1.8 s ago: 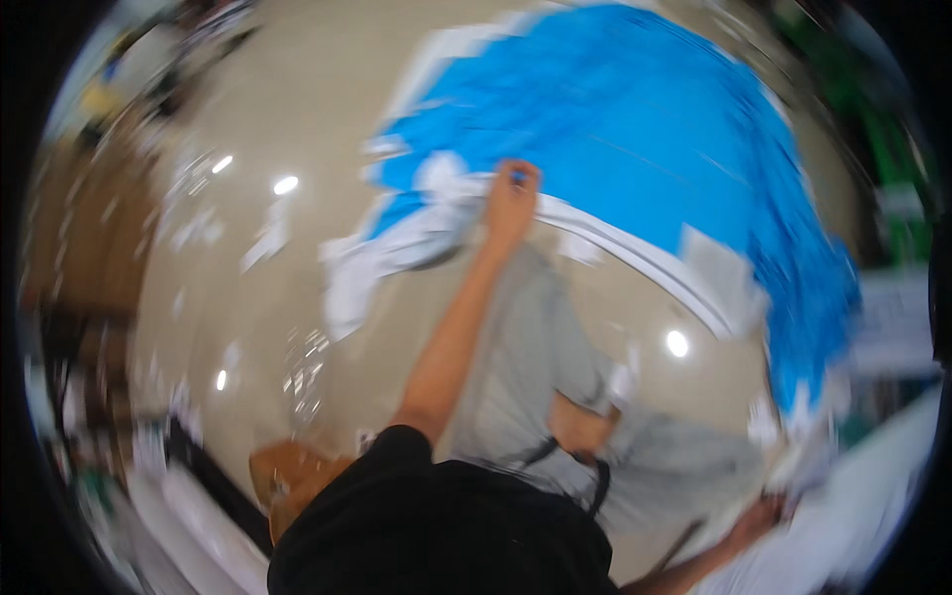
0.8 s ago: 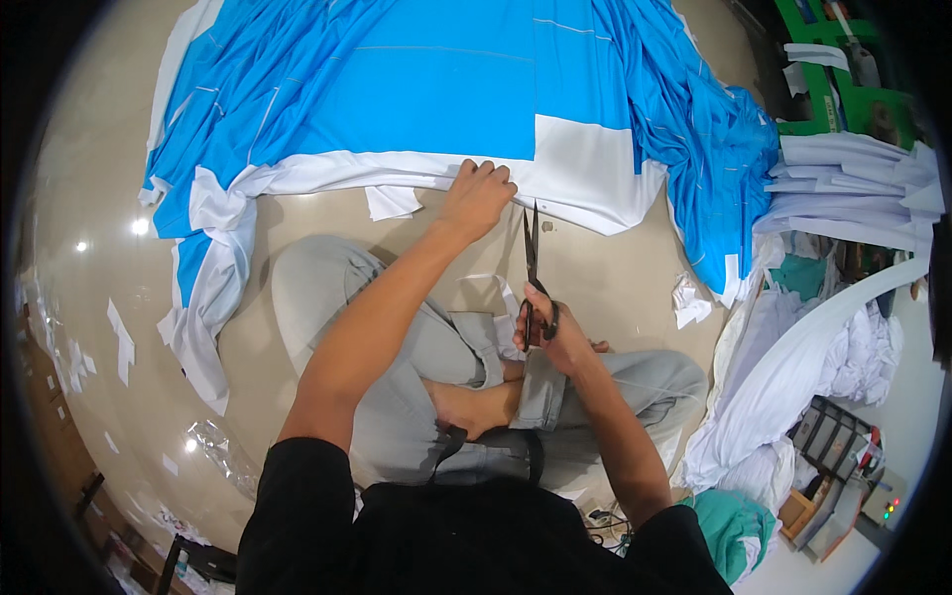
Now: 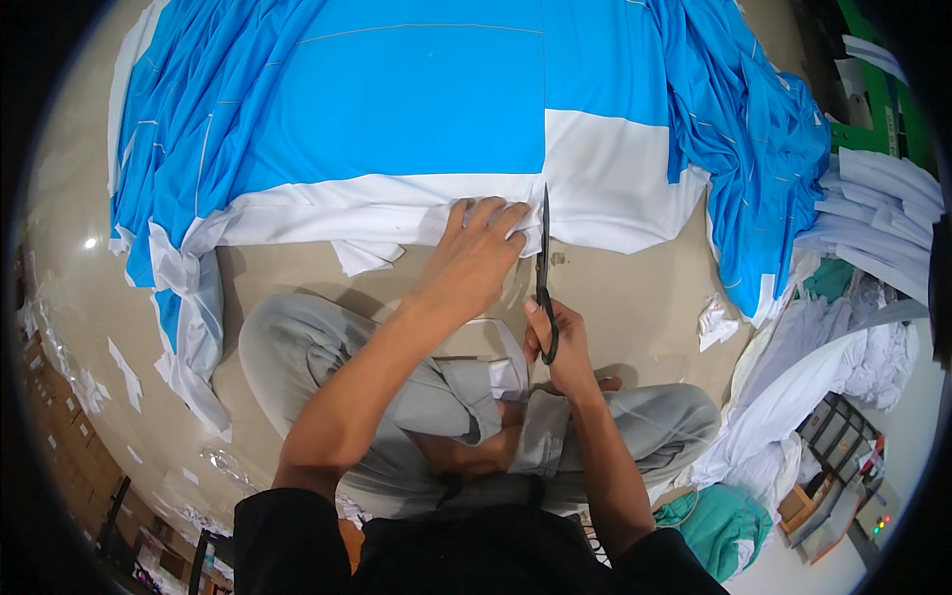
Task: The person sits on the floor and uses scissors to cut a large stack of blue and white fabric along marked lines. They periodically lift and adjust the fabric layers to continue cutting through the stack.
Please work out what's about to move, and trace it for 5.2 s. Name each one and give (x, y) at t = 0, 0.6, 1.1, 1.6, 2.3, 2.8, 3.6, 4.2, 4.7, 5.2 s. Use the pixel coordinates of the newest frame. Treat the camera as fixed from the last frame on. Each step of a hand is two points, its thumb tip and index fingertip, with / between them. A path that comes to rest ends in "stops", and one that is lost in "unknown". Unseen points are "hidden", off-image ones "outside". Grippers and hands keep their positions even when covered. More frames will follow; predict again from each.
black tailor scissors: (543, 275) (544, 254) (542, 240) (544, 200) (544, 176) (545, 144) (544, 105) (542, 82) (541, 65) (542, 38)
large blue and white fabric sheet: (446, 97) (437, 97) (430, 96) (431, 94) (425, 91) (425, 86) (422, 78) (421, 77) (418, 74) (418, 70)
right hand: (528, 301)/(528, 324) (528, 279)/(530, 305) (525, 261)/(530, 289) (529, 219)/(530, 253) (529, 191)/(536, 229) (528, 157)/(538, 199) (527, 114)/(539, 155) (524, 87)/(538, 126) (523, 66)/(536, 106) (525, 40)/(539, 78)

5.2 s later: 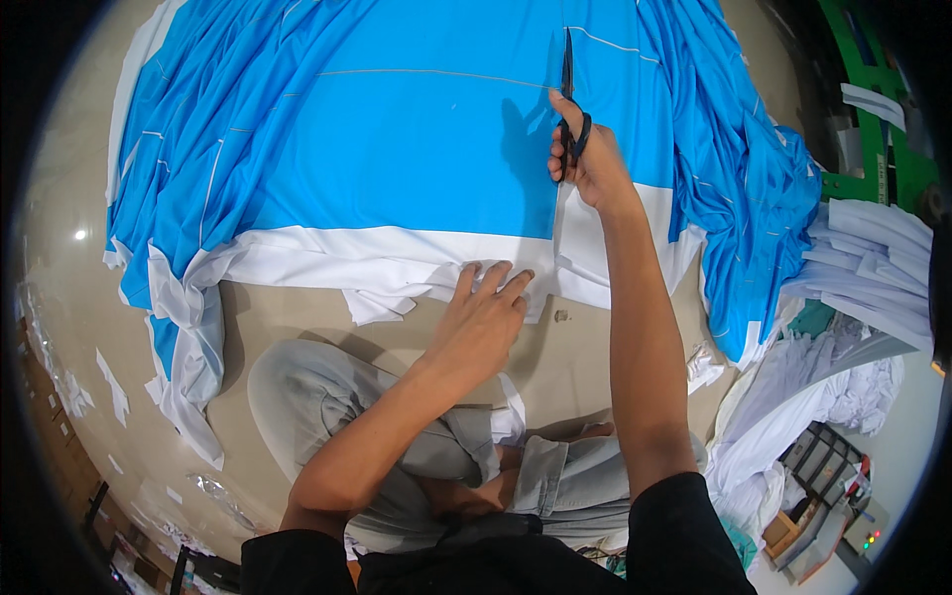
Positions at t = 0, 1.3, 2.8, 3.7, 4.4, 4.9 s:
black tailor scissors: (567, 98) (906, 278) (636, 207) (571, 377) (547, 361) (543, 358)
large blue and white fabric sheet: (457, 134) (552, 162) (477, 95) (472, 172) (445, 225) (447, 225)
left hand: (497, 327)/(510, 303) (531, 409)/(511, 431) (313, 235)/(249, 165) (519, 314)/(508, 265) (502, 401)/(492, 364) (503, 399)/(498, 361)
right hand: (551, 100)/(559, 138) (933, 265)/(885, 263) (619, 239)/(658, 220) (575, 400)/(558, 419) (534, 385)/(529, 401) (524, 384)/(526, 400)

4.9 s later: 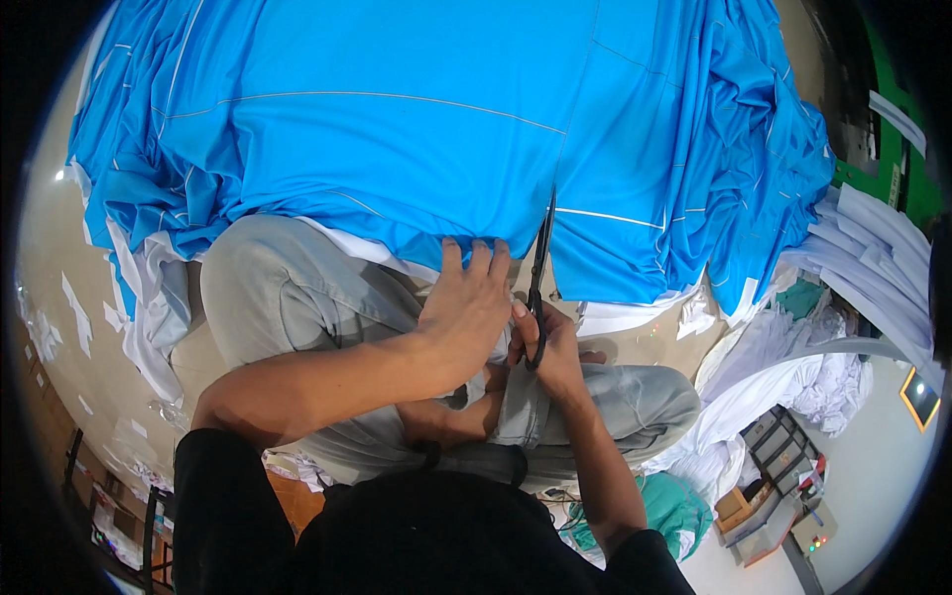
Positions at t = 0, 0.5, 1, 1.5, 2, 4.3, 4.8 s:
black tailor scissors: (537, 278) (538, 265) (539, 249) (547, 225) (553, 196) (593, 69) (594, 51)
large blue and white fabric sheet: (449, 109) (452, 109) (447, 109) (451, 106) (450, 102) (447, 76) (446, 73)
left hand: (489, 321)/(487, 276) (483, 321)/(487, 283) (482, 322)/(492, 279) (491, 319)/(486, 279) (488, 320)/(484, 278) (479, 326)/(483, 295) (481, 336)/(484, 292)
right hand: (514, 305)/(513, 326) (513, 288)/(508, 307) (517, 268)/(510, 290) (522, 240)/(520, 268) (532, 209)/(527, 245) (577, 72)/(576, 117) (578, 51)/(580, 94)

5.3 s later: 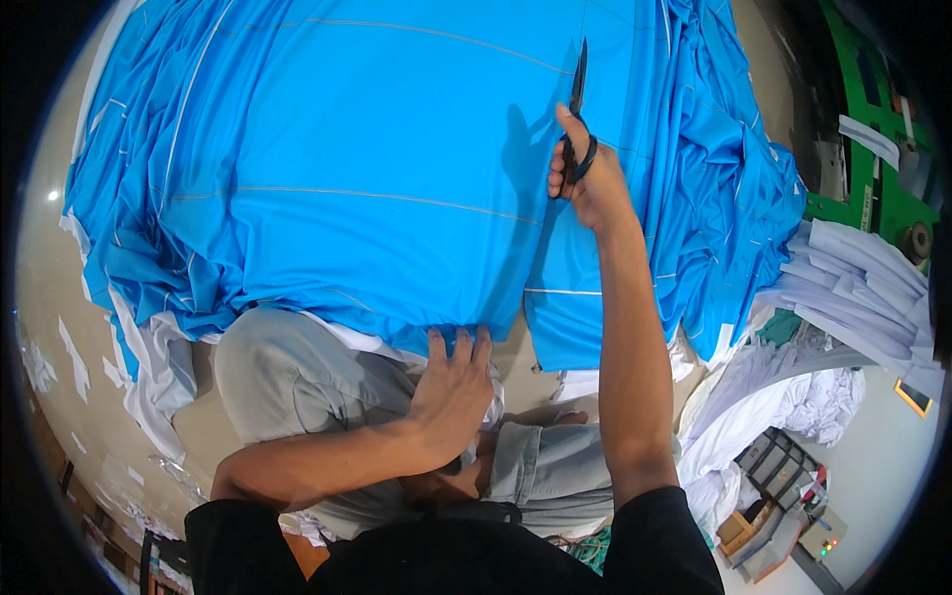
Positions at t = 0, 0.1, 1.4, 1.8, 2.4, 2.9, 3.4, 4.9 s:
black tailor scissors: (576, 107) (580, 98) (589, 39) (590, 22) (595, 2) outside (615, 30) (606, 213)
large blue and white fabric sheet: (431, 170) (431, 169) (439, 122) (435, 119) (437, 114) (440, 114) (447, 93) (458, 89)
left hand: (478, 402)/(469, 368) (478, 402)/(469, 367) (475, 395)/(465, 368) (485, 399)/(464, 369) (485, 399)/(462, 374) (486, 400)/(462, 372) (486, 297)/(470, 248) (200, 239)/(160, 177)
right hand: (561, 110)/(562, 148) (564, 99)/(566, 139) (573, 29)/(576, 67) (575, 12)/(577, 50) outside/(581, 29) outside/(584, 13) (593, 37)/(607, 72) (600, 245)/(645, 218)

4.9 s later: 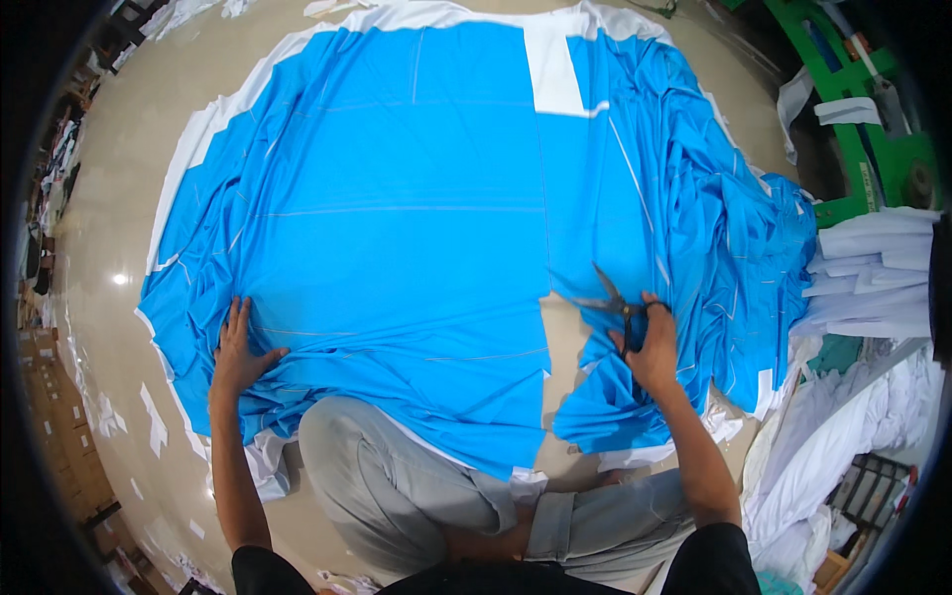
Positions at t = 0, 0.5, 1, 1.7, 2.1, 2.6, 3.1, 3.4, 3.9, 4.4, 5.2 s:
black tailor scissors: (616, 305) (622, 343) (577, 408) (563, 352) (562, 337) (561, 326) (559, 306) (559, 279) (559, 258) (559, 237) (559, 194)
large blue and white fabric sheet: (469, 231) (467, 241) (468, 271) (457, 272) (457, 270) (455, 269) (455, 270) (456, 269) (456, 270) (457, 270) (454, 263)
left hand: (286, 350)/(249, 299) (522, 381)/(518, 337) (531, 419)/(525, 392) (529, 428)/(535, 395) (530, 428)/(536, 396) (530, 427)/(532, 401) stops
right hand: (617, 335)/(651, 300) (599, 383)/(633, 363) (574, 429)/(569, 445) (552, 371)/(554, 392) (553, 352)/(558, 376) (549, 337)/(555, 363) (545, 315)/(555, 343) (550, 289)/(557, 319) (549, 270)/(556, 299) (544, 241)/(556, 272) (543, 196)/(558, 228)

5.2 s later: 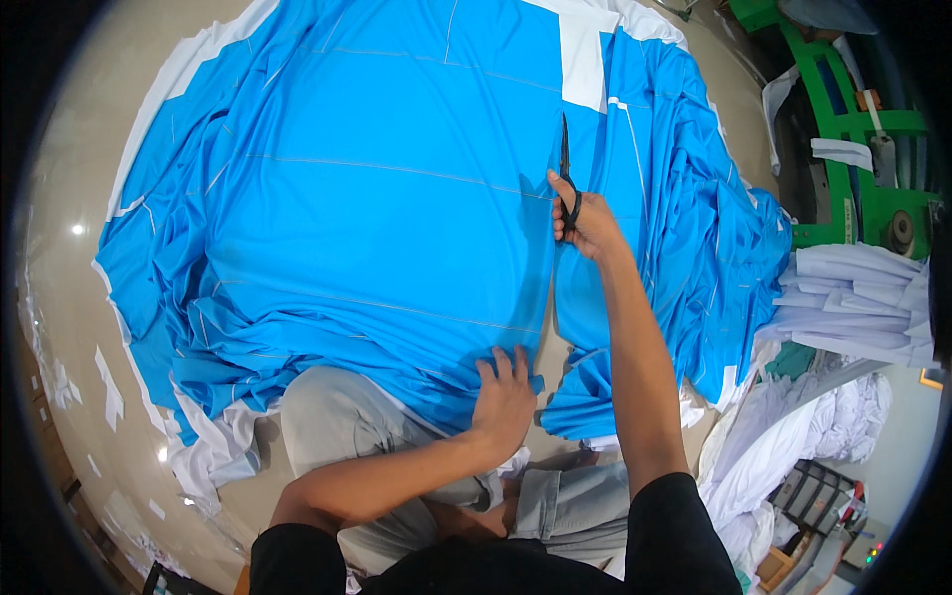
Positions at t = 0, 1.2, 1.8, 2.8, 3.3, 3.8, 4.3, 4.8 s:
black tailor scissors: (565, 171) (567, 120) (567, 88) (566, 52) (567, 45) (565, 32) stops
large blue and white fabric sheet: (443, 228) (440, 212) (441, 208) (443, 194) (440, 193) (435, 199) (424, 201) (424, 206)
left hand: (512, 405)/(510, 381) (515, 404)/(511, 384) (519, 406)/(505, 390) (543, 388)/(522, 370) (534, 377)/(519, 340) (531, 388)/(510, 357) (535, 396)/(511, 364) (534, 399)/(505, 373)
right hand: (551, 171)/(557, 204) (555, 114)/(557, 145) (556, 86)/(559, 115) (559, 46)/(559, 79) (557, 35)/(561, 65) (558, 23)/(563, 54) (561, 18)/(569, 49) (561, 17)/(569, 48)

